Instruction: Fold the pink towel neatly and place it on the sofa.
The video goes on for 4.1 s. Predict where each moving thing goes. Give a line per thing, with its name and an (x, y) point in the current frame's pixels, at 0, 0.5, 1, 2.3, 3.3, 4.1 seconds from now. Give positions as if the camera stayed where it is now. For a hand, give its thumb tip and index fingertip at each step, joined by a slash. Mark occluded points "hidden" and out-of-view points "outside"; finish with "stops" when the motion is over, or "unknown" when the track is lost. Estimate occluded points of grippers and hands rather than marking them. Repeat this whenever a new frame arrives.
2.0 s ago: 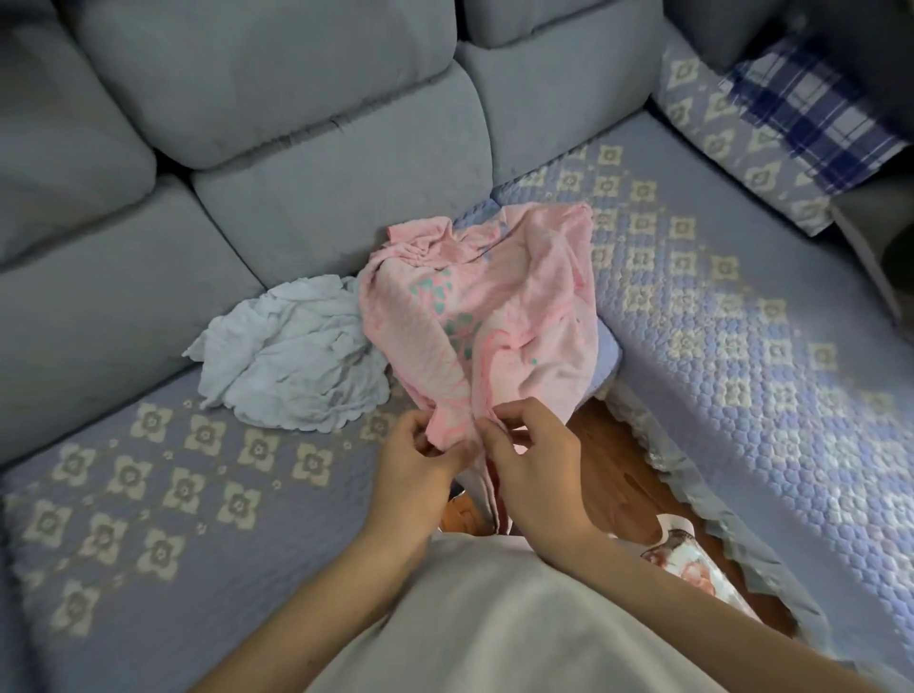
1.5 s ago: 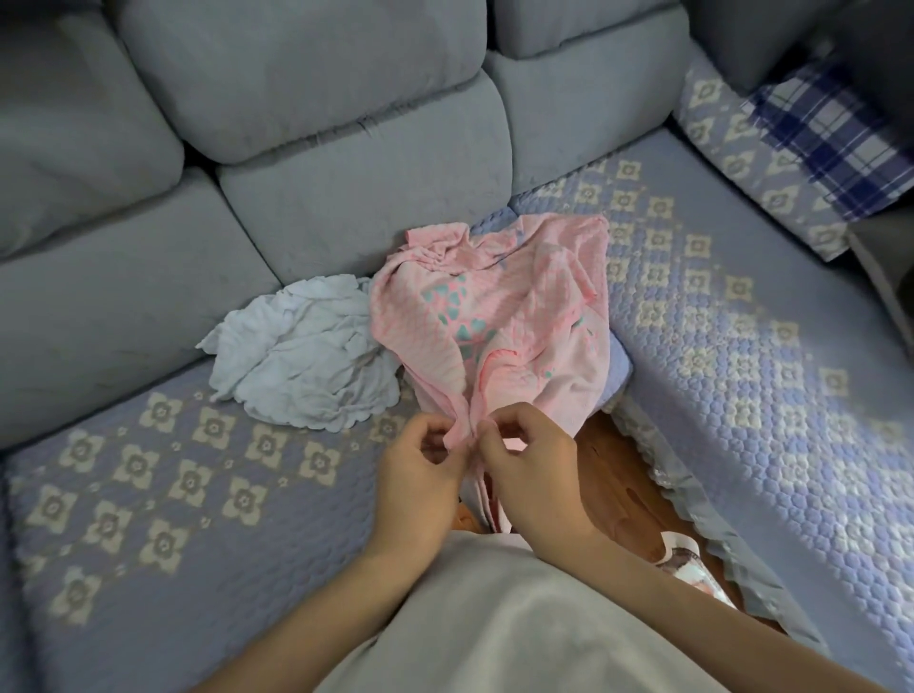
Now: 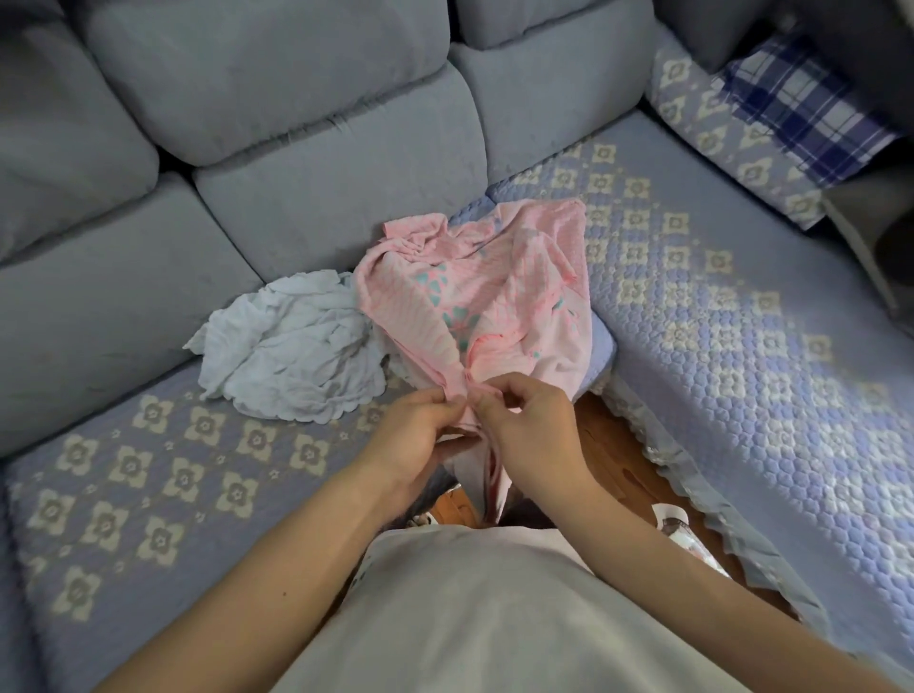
pink floral towel: (483, 307) (578, 270) (579, 272) (569, 291) (461, 106) (485, 115)
left hand: (465, 404)/(491, 400) (562, 289)/(573, 338) (548, 316)/(556, 334) (608, 99)/(618, 105) outside outside
right hand: (477, 388)/(473, 397) (560, 323)/(561, 349) (626, 267)/(565, 290) (595, 364)/(606, 332) (505, 374)/(520, 367) (488, 351)/(486, 358)

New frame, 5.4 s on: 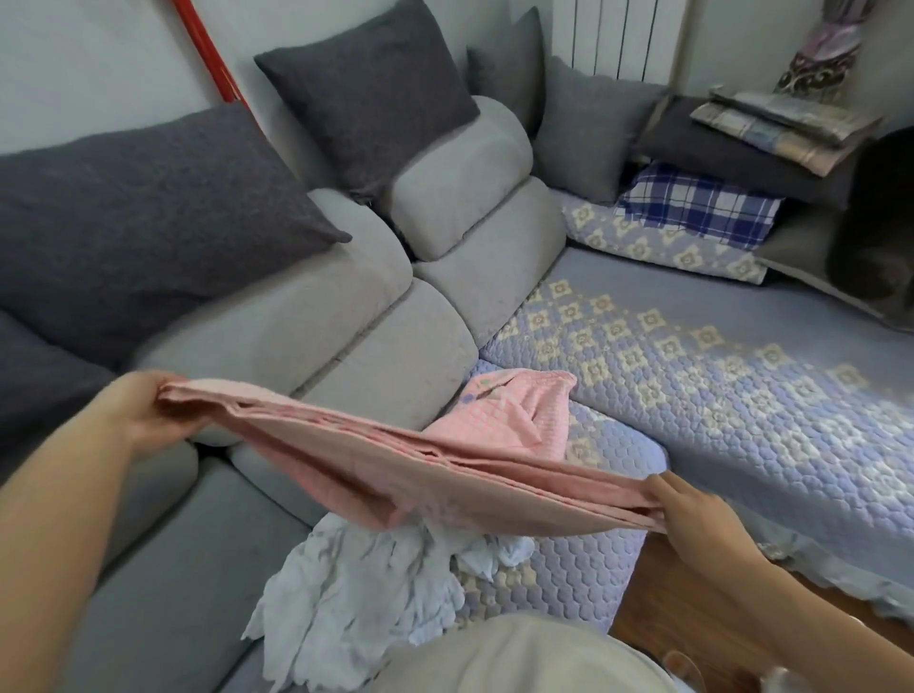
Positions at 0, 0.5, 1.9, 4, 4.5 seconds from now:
pink floral towel: (450, 460) (450, 518) (555, 527) outside outside
left hand: (189, 397)/(214, 390) outside/(191, 690) outside outside outside
right hand: (654, 520)/(636, 497) (659, 492)/(636, 484) (704, 417)/(696, 425) outside outside

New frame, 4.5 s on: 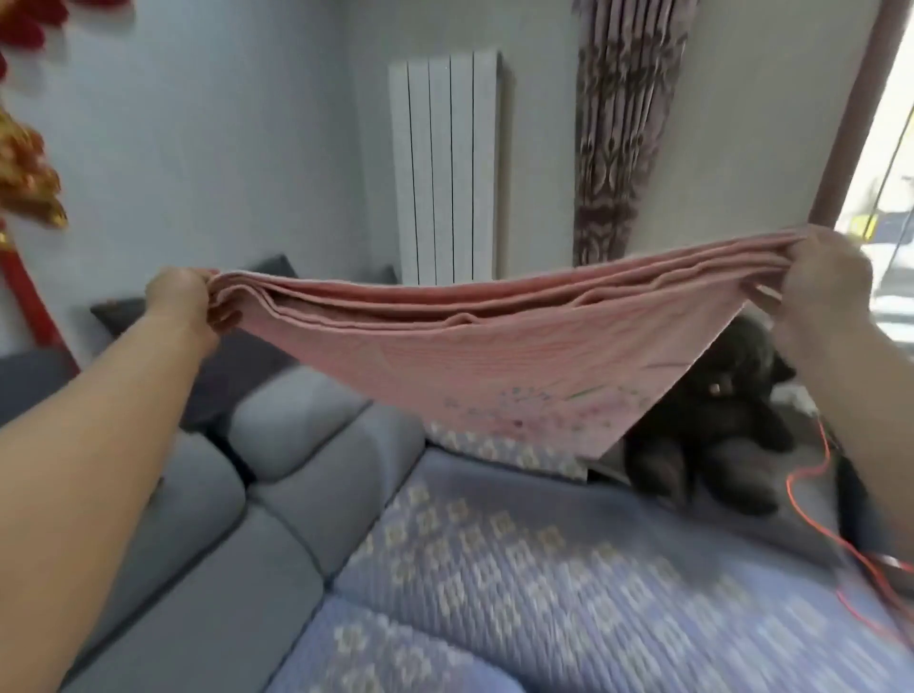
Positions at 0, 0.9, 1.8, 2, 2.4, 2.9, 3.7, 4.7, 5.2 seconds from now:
pink floral towel: (507, 357) outside (459, 609) (450, 606) (420, 633) (403, 637) (409, 627) (410, 622) (414, 615)
left hand: (208, 285)/(221, 279) outside outside outside outside outside outside outside outside
right hand: (794, 257)/(772, 230) outside (520, 593)/(528, 591) (425, 577)/(416, 579) (377, 597)/(362, 600) (372, 590)/(362, 593) (381, 586)/(379, 588) unknown

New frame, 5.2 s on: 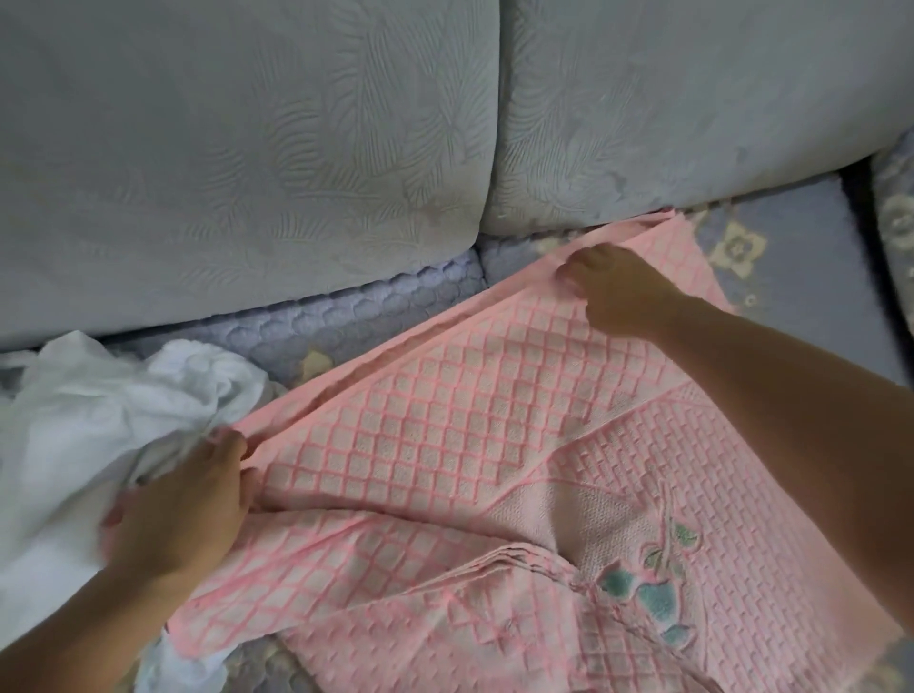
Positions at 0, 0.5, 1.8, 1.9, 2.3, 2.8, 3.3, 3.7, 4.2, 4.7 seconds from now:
pink floral towel: (557, 479) (544, 482) (533, 454) (540, 455) (542, 455) (541, 449) (537, 449) (573, 494) (580, 530) outside
left hand: (249, 471)/(230, 463) (262, 471)/(251, 481) (411, 425)/(413, 351) (412, 423)/(414, 349) (411, 424)/(413, 353) (412, 421)/(408, 349) (409, 413)/(407, 347) (418, 444)/(415, 390) (134, 543)/(206, 482) outside
right hand: (602, 299)/(568, 274) (612, 275)/(594, 271) (659, 277)/(674, 273) (670, 288)/(681, 285) (690, 244)/(688, 233) (645, 222)/(660, 220) (676, 208)/(692, 205) (609, 546)/(613, 523) outside outside

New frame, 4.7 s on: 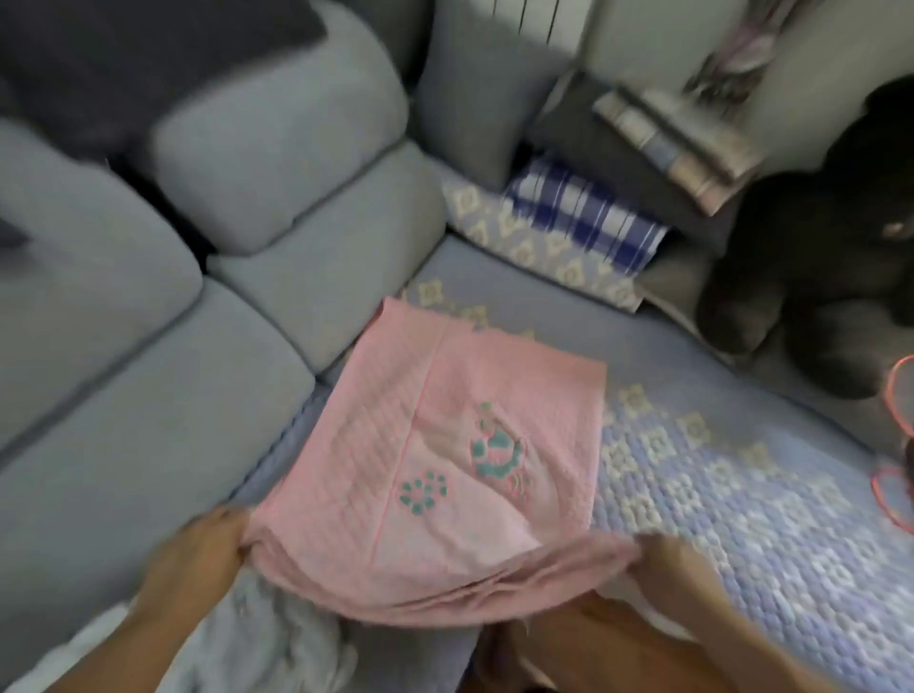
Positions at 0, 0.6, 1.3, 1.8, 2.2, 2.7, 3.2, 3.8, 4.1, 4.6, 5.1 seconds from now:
pink floral towel: (450, 464) outside (531, 461) (543, 485) (537, 464) (542, 462) (537, 471) (532, 471) (535, 471) (545, 471) (575, 466)
left hand: (246, 544)/(246, 538) outside (345, 610)/(366, 598) (371, 627)/(380, 659) (436, 659)/(393, 622) (433, 640)/(445, 633) (422, 663)/(412, 662) (436, 672)/(439, 677) (435, 630)/(451, 649) (455, 644)/(452, 648) (507, 521)/(494, 494)
right hand: (622, 575)/(625, 567) outside (738, 637)/(725, 605) (768, 688)/(737, 668) (567, 643)/(553, 623) (434, 664)/(444, 622) (495, 611)/(488, 617) (443, 657)/(440, 662) outside/(424, 692) outside (604, 624)/(569, 611)

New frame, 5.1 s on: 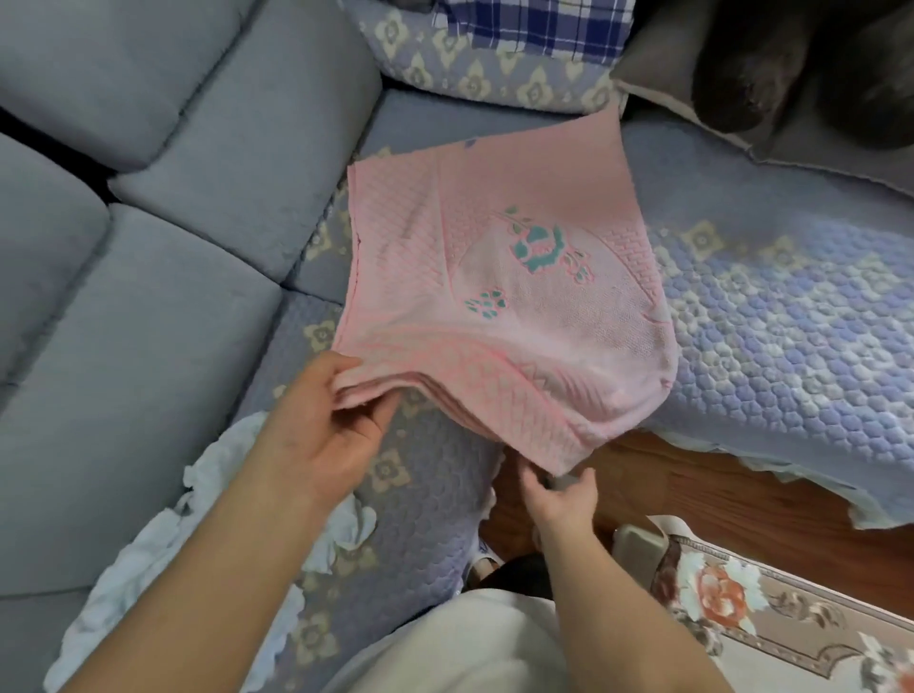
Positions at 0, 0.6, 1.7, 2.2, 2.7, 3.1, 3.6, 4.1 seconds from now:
pink floral towel: (507, 300) (506, 314) (507, 319) (505, 322) (502, 325) (505, 319) (497, 345) (492, 400)
left hand: (380, 360)/(385, 341) (277, 372)/(302, 340) (288, 378)/(306, 341) (279, 389)/(301, 359) (278, 390)/(298, 354) (267, 393)/(287, 358) (265, 490)/(271, 479) (316, 587)/(327, 576)
right hand: (580, 452)/(549, 448) (714, 439)/(754, 414) (735, 446)/(743, 427) (759, 437)/(754, 417) (749, 452)/(752, 417) (770, 437)/(789, 423) (794, 465)/(784, 452) (806, 532)/(815, 530)

